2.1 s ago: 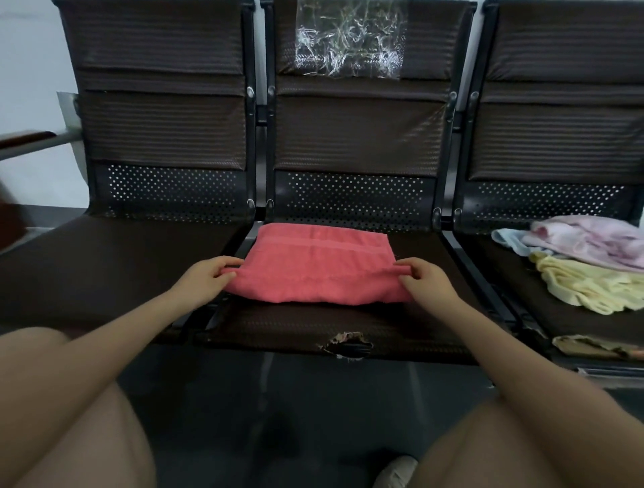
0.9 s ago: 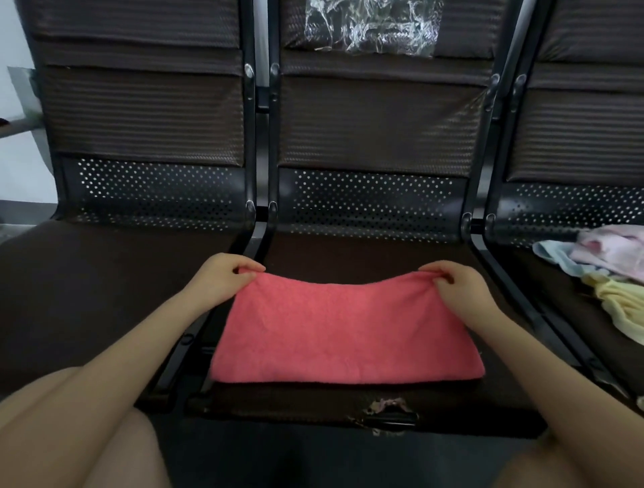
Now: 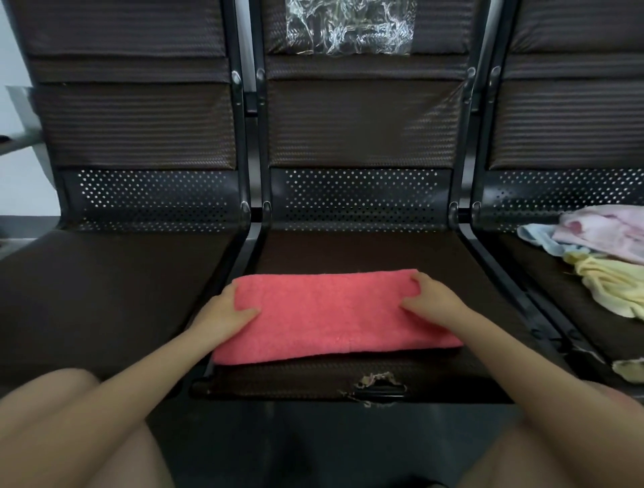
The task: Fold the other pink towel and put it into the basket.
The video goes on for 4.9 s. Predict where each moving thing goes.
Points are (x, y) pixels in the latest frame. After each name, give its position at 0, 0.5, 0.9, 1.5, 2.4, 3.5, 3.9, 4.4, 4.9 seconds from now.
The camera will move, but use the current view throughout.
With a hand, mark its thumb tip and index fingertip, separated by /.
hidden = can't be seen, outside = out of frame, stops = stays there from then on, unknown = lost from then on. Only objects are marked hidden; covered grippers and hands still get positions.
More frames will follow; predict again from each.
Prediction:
coral pink towel: (332, 315) (315, 313) (311, 315) (307, 315) (344, 299) (317, 303) (318, 305) (144, 269) outside
left hand: (260, 305)/(241, 277) (248, 300)/(245, 275) (297, 294)/(283, 272) (295, 285)/(301, 267) (318, 281)/(321, 273) (305, 291)/(290, 261) (294, 290)/(290, 269) (111, 248)/(129, 244) outside
right hand: (402, 300)/(415, 272) (383, 258)/(377, 235) (346, 289)/(344, 280) (337, 304)/(343, 276) (355, 269)/(354, 234) (321, 312)/(336, 266) (323, 286)/(340, 270) (139, 243)/(136, 205) outside

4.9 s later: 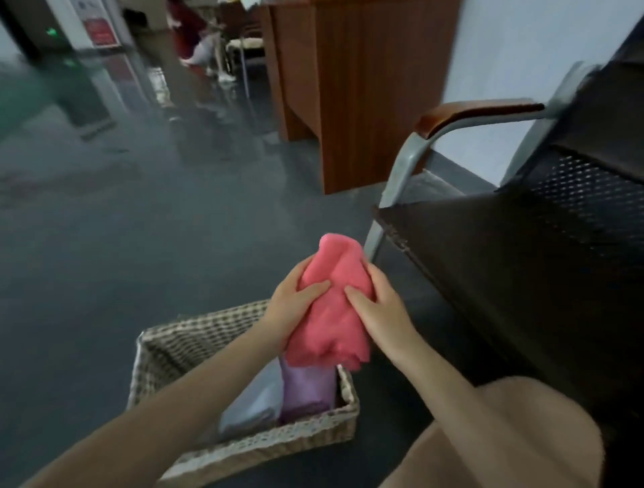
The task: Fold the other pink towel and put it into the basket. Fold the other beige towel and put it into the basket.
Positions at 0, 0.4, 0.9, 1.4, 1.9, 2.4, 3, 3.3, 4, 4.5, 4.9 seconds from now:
coral pink towel: (332, 305) (188, 377) (200, 406) (196, 417) hidden hidden hidden hidden hidden hidden hidden
left hand: (324, 284)/(319, 259) (187, 358)/(174, 334) (201, 392)/(186, 373) (215, 354)/(214, 340) outside unknown
right hand: (340, 287)/(353, 258) (326, 352)/(324, 320) (331, 347)/(327, 318) (322, 335)/(332, 314) outside unknown

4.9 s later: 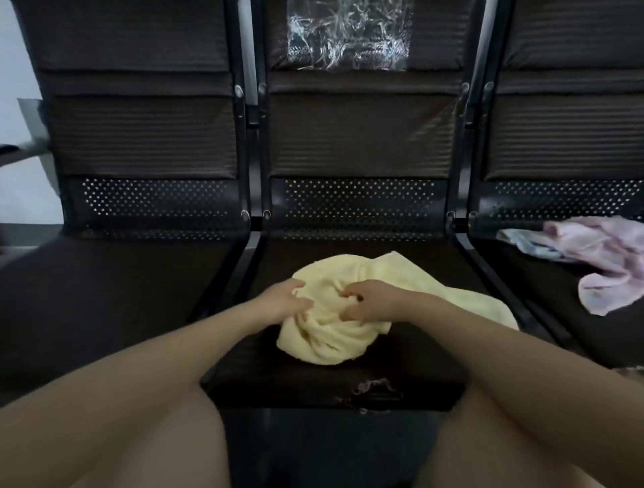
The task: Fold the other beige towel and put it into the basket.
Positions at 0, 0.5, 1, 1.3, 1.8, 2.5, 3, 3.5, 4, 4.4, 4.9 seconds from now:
pale yellow-beige towel: (347, 307) (340, 303) (331, 296) (328, 307) (320, 313) (306, 288) (300, 305) (312, 304) (303, 290) (301, 292) (302, 281)
left hand: (316, 300)/(307, 284) (306, 278)/(290, 259) (264, 231)/(266, 218) (291, 317)/(288, 320) (293, 277)/(285, 262) (301, 259)/(303, 221) (296, 248)/(294, 225) (288, 245)/(296, 229) (218, 220)/(219, 200) (209, 234)/(219, 222) (243, 200)/(255, 195)
right hand: (338, 315)/(339, 293) (389, 264)/(396, 260) (400, 278)/(398, 273) (382, 261)/(378, 257) (368, 271)/(363, 262) (387, 193)/(378, 183) (320, 255)/(304, 246) (346, 276)/(337, 265) (365, 260)/(357, 253) (371, 251)/(364, 240) (393, 199)/(386, 190)

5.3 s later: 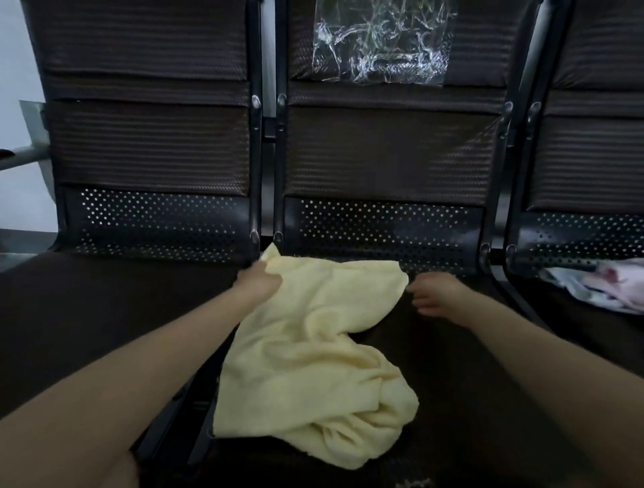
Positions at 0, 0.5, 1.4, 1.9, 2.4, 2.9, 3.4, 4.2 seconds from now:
pale yellow-beige towel: (317, 357) (320, 353) (322, 355) (328, 353) (329, 353) (337, 361) (318, 365) (327, 351)
left hand: (281, 279)/(274, 269) (266, 337)/(250, 322) (268, 319)/(274, 301) (258, 316)/(252, 307) (286, 342)/(267, 311) (274, 338)/(283, 316) (239, 308)/(245, 285) (254, 335)/(238, 316)
right hand: (404, 292)/(408, 285) (363, 317)/(373, 302) (367, 281)/(365, 269) (382, 300)/(378, 289) (360, 333)/(356, 311) (390, 303)/(383, 285) (390, 329)/(377, 319) (390, 333)/(418, 319)

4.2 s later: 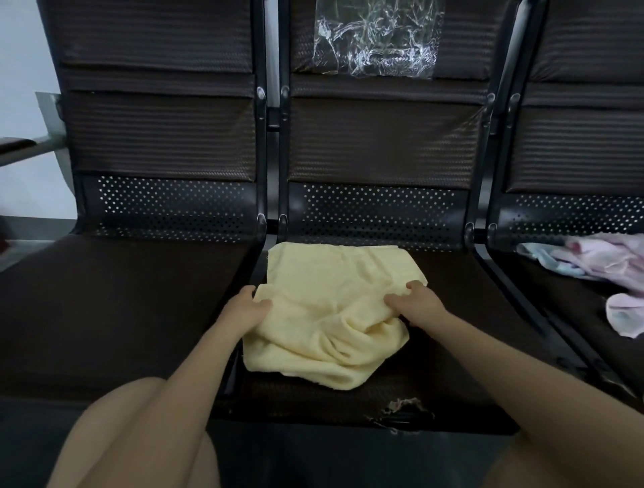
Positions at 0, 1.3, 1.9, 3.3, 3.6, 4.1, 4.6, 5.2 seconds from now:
pale yellow-beige towel: (332, 312) (340, 309) (343, 311) (357, 298) (358, 299) (350, 294) (356, 291) (358, 293)
left hand: (269, 300)/(254, 285) (291, 328)/(275, 297) (295, 328)/(295, 298) (315, 317)/(312, 290) (311, 299)/(321, 289) (295, 319)/(289, 286) (321, 317)/(323, 292) (319, 307)/(341, 290)
right hand: (385, 296)/(409, 286) (413, 322)/(401, 310) (416, 329)/(392, 314) (405, 305)/(394, 292) (412, 310)/(394, 304) (437, 303)/(422, 293) (373, 339)/(368, 309) (380, 333)/(366, 321)

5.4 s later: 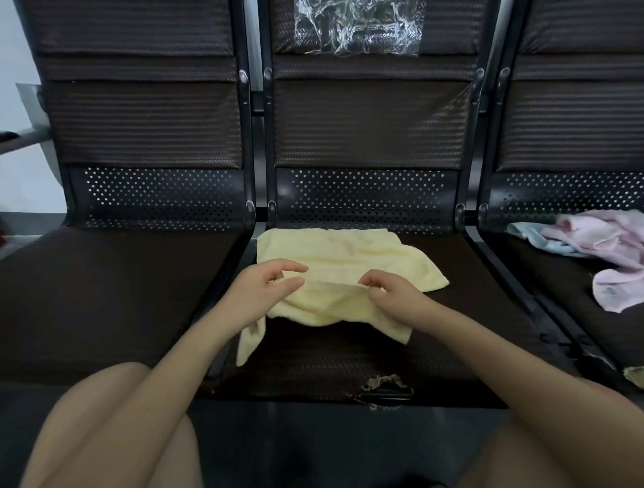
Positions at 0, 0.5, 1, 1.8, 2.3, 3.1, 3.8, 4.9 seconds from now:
pale yellow-beige towel: (337, 282) (334, 290) (339, 278) (350, 336) (352, 315) (346, 326) (345, 222) (345, 313)
left hand: (301, 276)/(311, 268) (312, 306)/(323, 290) (288, 250)/(300, 238) (282, 330)/(302, 320) (264, 262)/(271, 244) (263, 269)/(264, 257) (205, 141)/(213, 121) (237, 204)/(243, 200)
right hand: (369, 288)/(355, 290) (381, 267)/(366, 266) (396, 231)/(388, 231) (415, 320)/(400, 305) (421, 239)/(412, 232) (391, 254)/(386, 248) (476, 130)/(462, 114) (443, 208)/(431, 204)

